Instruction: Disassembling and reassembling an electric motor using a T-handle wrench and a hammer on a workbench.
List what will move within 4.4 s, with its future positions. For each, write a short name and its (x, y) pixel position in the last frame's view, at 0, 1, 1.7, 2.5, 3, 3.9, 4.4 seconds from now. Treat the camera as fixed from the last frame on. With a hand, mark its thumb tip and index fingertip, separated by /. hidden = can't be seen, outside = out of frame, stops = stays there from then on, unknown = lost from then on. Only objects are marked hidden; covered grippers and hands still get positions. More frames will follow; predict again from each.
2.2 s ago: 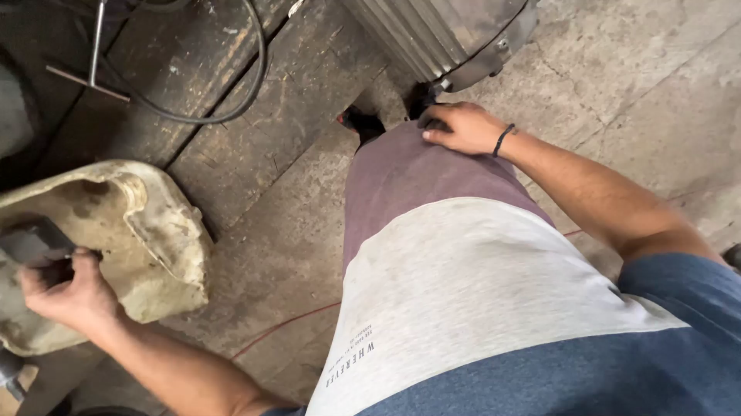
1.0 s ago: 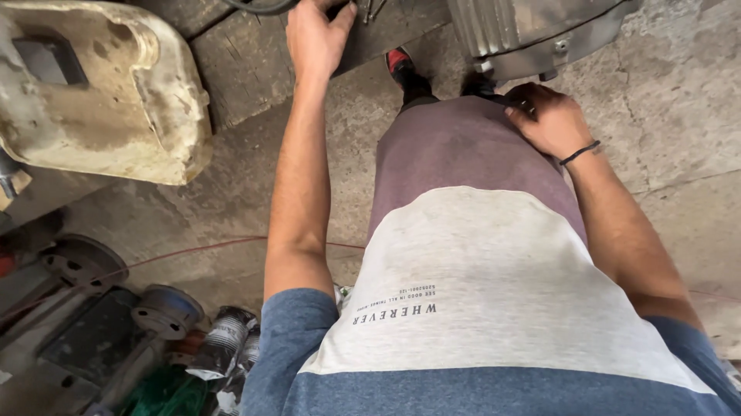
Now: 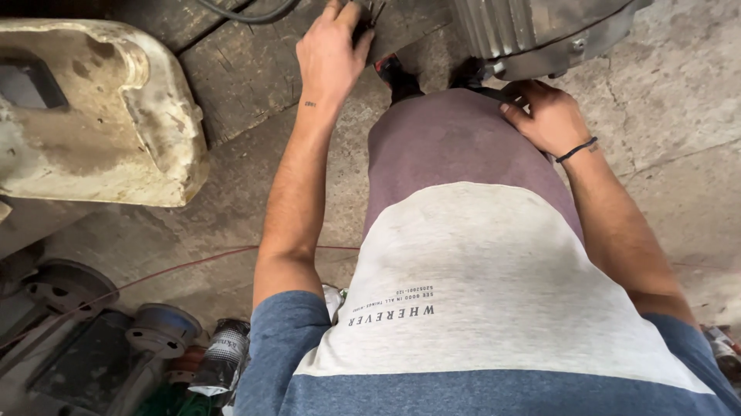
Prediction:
dark steel bolt: (377, 13) (430, 99) (470, 125) (441, 136) (478, 112) (499, 79) (503, 75)
left hand: (369, 35)/(355, 21) (436, 105)/(432, 87) (464, 124)/(465, 119) (440, 141)/(447, 138) (470, 94)/(481, 91) (485, 75)/(483, 75) (479, 70)/(476, 79)
right hand: (505, 106)/(507, 95) (493, 142)/(489, 124) (473, 139)/(478, 124) (438, 148)/(449, 141) (480, 110)/(499, 114) (495, 92)/(506, 96) (509, 84)/(514, 91)

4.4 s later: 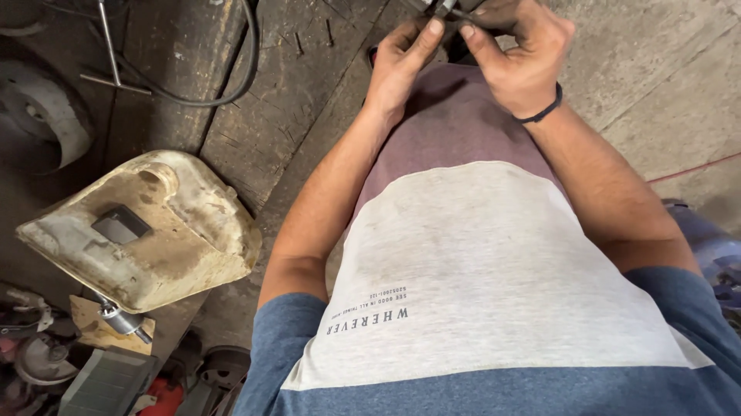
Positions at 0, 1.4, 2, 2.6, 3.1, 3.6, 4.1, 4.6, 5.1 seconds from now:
dark steel bolt: (459, 14) (445, 21) (450, 16) (459, 17) (462, 15) (460, 10) hidden hidden hidden
dark steel bolt: (299, 43) (299, 43) (299, 43) (299, 43) (299, 44) (298, 45) (298, 46) (367, 66) (380, 79)
left hand: (437, 24)/(444, 32) (436, 20)/(431, 23) (435, 21)/(442, 23) (411, 21)/(425, 22) (336, 32)/(322, 14) (312, 36)/(286, 30) (315, 44)/(311, 51) (369, 73)/(368, 72) (385, 89)/(386, 82)
right hand: (468, 19)/(479, 23) (436, 31)/(454, 24) (450, 19)/(467, 32) (481, 10)/(454, 42) (455, 28)/(447, 48) (475, 12)/(448, 55) (477, 7)/(433, 64) (458, 11)/(432, 44) (451, 24)/(452, 40)

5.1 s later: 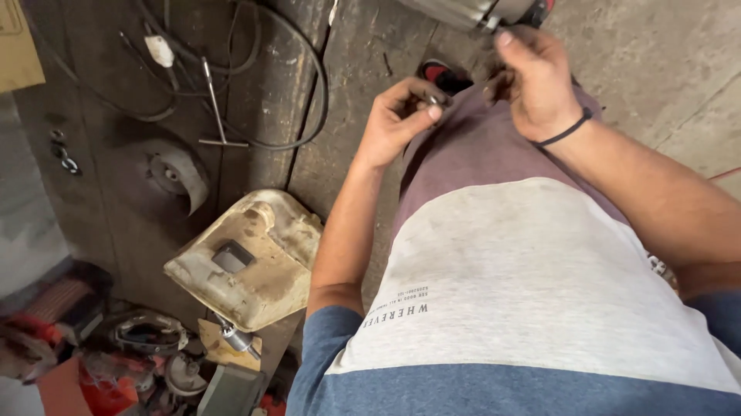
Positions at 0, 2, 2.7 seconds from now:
dark steel bolt: (434, 101) outside outside
left hand: (440, 109)/(440, 102) outside outside
right hand: (498, 35)/(501, 49) outside outside

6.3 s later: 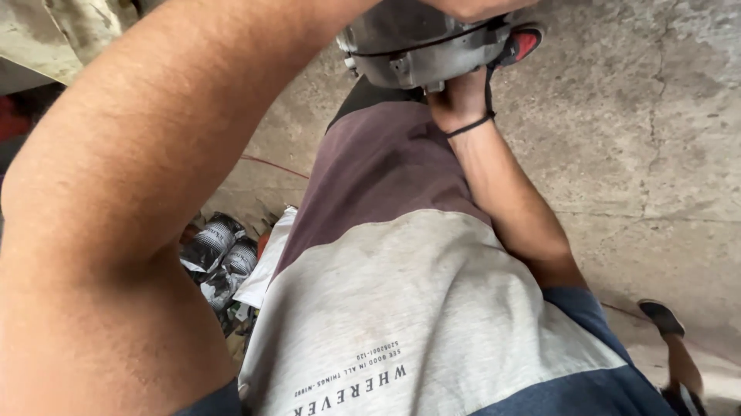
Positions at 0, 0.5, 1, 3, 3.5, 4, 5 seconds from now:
right hand: (430, 53)/(431, 49) (433, 51)/(434, 46) (451, 42)/(452, 34) unknown

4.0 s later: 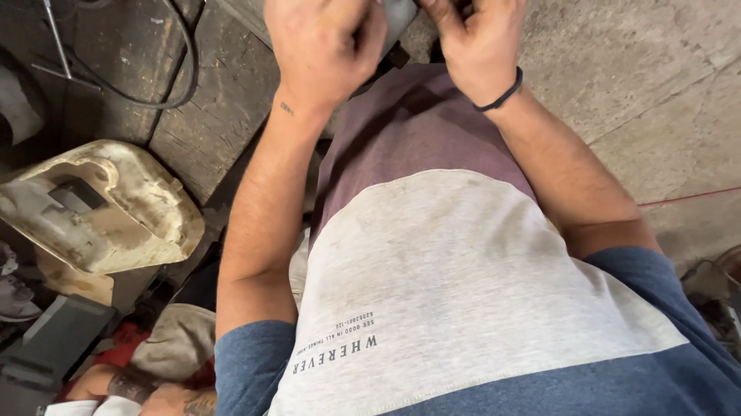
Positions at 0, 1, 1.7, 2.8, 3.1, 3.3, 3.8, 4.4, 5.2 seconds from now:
left hand: outside/(353, 28) (409, 29)/outside (408, 30)/outside (414, 31)/outside (400, 21)/outside (409, 13)/outside outside (410, 17)/outside (324, 54)/(346, 27)
right hand: outside/(452, 13) outside/(462, 11) outside outside outside outside outside outside outside

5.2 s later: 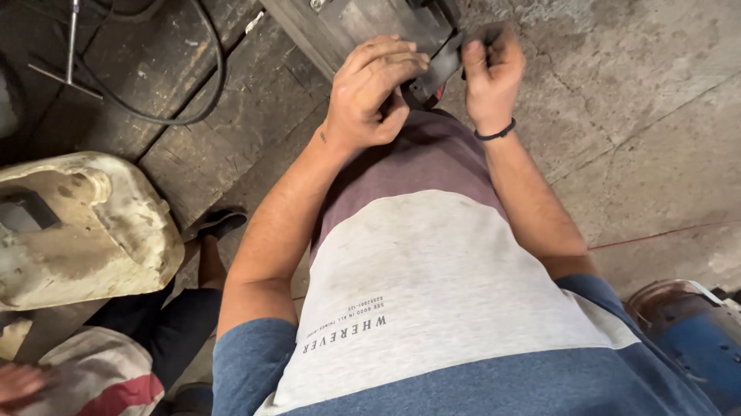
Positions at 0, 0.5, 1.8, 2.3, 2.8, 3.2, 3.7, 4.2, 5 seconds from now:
left hand: (389, 88)/(420, 68) (370, 120)/(380, 110) (372, 122)/(380, 125) (370, 118)/(380, 123) (372, 116)/(380, 120) (375, 117)/(382, 121) (374, 118)/(386, 118) (377, 123)/(381, 122) (370, 121)/(383, 120)
right hand: (473, 47)/(475, 49) (473, 41)/(476, 42) (470, 39)/(479, 37) (473, 35)/(484, 32) (494, 24)/(495, 44) (496, 26)/(498, 46) (482, 31)/(498, 33) (489, 36)/(497, 36) (479, 45)/(471, 20)

